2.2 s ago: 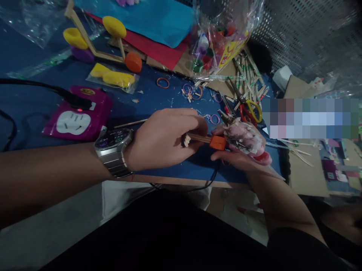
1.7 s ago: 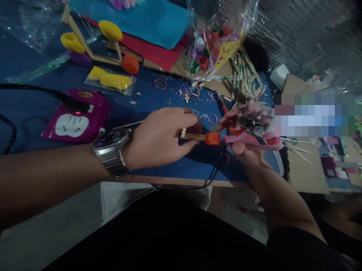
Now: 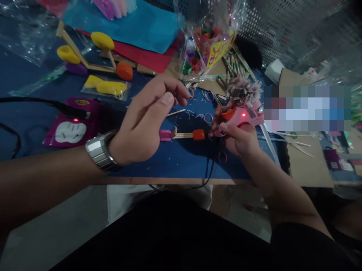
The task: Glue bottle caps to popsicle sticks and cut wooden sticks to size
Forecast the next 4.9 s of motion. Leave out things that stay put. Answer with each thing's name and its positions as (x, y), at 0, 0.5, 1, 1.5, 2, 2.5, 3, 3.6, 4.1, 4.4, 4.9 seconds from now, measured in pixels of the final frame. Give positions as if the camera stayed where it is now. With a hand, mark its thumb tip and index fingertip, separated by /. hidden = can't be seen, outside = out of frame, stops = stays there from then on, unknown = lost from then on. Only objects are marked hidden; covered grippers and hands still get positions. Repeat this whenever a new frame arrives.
pink hot glue gun: (243, 113) (245, 106) (247, 104) (243, 102) (237, 100) (234, 102) (231, 104) (246, 103) (253, 102) (227, 109) (216, 110)
left hand: (174, 91)/(189, 98) (157, 75)/(165, 81) (162, 77)/(182, 96) (170, 79)/(179, 103) (169, 74)/(179, 103) (168, 71)/(178, 102) (173, 81)/(186, 112) (128, 37)/(159, 79) outside/(151, 40) outside (163, 105)/(151, 102)
right hand: (218, 124)/(222, 116) (219, 115)/(226, 105) (225, 113)/(226, 105) (216, 117)/(220, 106) (213, 119)/(217, 106) (211, 120)/(213, 108) (214, 115)/(213, 107) (227, 109)/(222, 102) (230, 107)/(227, 102) (213, 122)/(210, 114) (207, 124)/(206, 116)

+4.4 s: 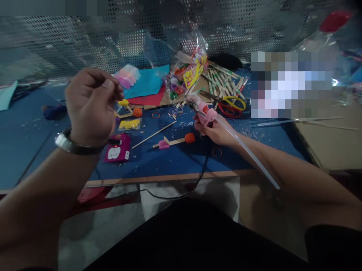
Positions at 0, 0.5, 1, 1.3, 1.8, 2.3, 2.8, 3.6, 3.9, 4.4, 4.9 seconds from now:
pink hot glue gun: (204, 112) (199, 115) (196, 116) (207, 108) (238, 88) (239, 85) (232, 89) (232, 88) (215, 97) (200, 114) (202, 122)
left hand: (118, 84)/(117, 84) (157, 125)/(152, 125) (169, 121)/(167, 120) (170, 118)/(177, 109) (169, 114)/(172, 107) (169, 115)/(172, 109) (170, 116)/(172, 110) (170, 117)/(172, 112) (172, 119)/(173, 115) (170, 126)/(166, 125) (168, 126)/(167, 125)
right hand: (193, 125)/(194, 120) (194, 128)/(194, 122) (194, 130)/(198, 126) (197, 121)/(200, 117) (227, 80)/(226, 87) (230, 79)/(229, 85) (224, 83)/(222, 90) (227, 80)/(223, 86) (203, 107)/(207, 102) (208, 122)/(202, 112) (212, 126)/(203, 121)

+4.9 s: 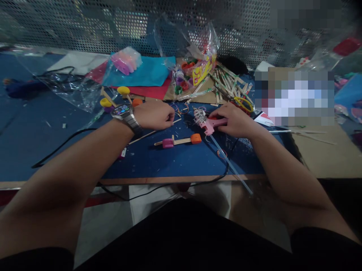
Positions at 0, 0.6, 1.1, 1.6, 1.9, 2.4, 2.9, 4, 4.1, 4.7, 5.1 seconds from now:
pink hot glue gun: (206, 123) (206, 118) (208, 116) (208, 116) (207, 116) (207, 116) (207, 115) (207, 115) (207, 115) (206, 118) (202, 125)
popsicle stick assembly with orange and pink caps: (182, 141) (182, 141) (182, 141) (184, 143) (185, 143) (184, 139) (178, 103) (168, 100) (168, 99) (165, 108) (163, 108)
left hand: (172, 123)/(169, 122) (185, 139)/(182, 133) (172, 143)/(177, 144) (177, 143)/(178, 141) (178, 145)/(181, 143) (182, 144)/(183, 139) (185, 103)/(177, 101) (177, 93)/(167, 93) (177, 93)/(168, 94) (172, 96)/(165, 97) (170, 95)/(160, 96)
right hand: (217, 128)/(208, 122) (216, 123)/(209, 115) (218, 122)/(210, 114) (217, 121)/(210, 113) (217, 121)/(210, 113) (216, 121)/(210, 113) (214, 121)/(211, 112) (216, 121)/(210, 112) (215, 121)/(210, 112) (215, 123)/(209, 115) (214, 128)/(204, 120)

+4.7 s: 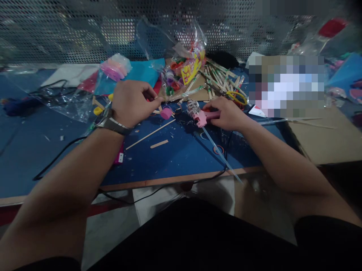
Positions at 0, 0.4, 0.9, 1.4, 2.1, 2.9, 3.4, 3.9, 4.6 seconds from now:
pink hot glue gun: (200, 116) (197, 123) (194, 127) (194, 125) (195, 121) (196, 120) (196, 119) (214, 89) (204, 100)
left hand: (162, 98)/(156, 100) (160, 97)/(152, 99) (163, 100)/(154, 102) (175, 114)/(168, 115) (162, 124)/(158, 124) (162, 128)/(160, 128) (163, 131)/(160, 131) (165, 132)/(159, 132) (166, 133)/(161, 133)
right hand: (210, 120)/(202, 113) (209, 125)/(198, 118) (206, 130)/(196, 122) (207, 128)/(197, 121) (206, 124)/(199, 117) (206, 124)/(199, 116) (207, 123)/(199, 114) (213, 95)/(210, 103) (203, 106)/(207, 106)

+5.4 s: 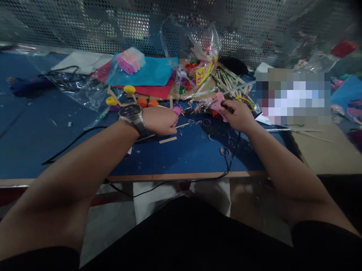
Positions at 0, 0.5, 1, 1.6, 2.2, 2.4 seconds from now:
pink hot glue gun: (218, 105) (213, 107) (206, 111) stops
long thin wooden stick: (162, 132) (162, 132) (162, 132) (162, 132) (177, 142) (178, 142)
red-handled cutter: hidden hidden (228, 108) (234, 104) (221, 117) (218, 120)
left hand: (174, 130)/(168, 130) (173, 130)/(169, 131) (175, 131)/(171, 131) (170, 132)/(168, 132) (170, 140)/(170, 140) (170, 142)/(171, 141)
right hand: (218, 109)/(217, 110) (221, 112)/(215, 111) (230, 116)/(219, 107) (231, 106)/(226, 106) (222, 121)/(216, 118) (219, 125)/(211, 123)

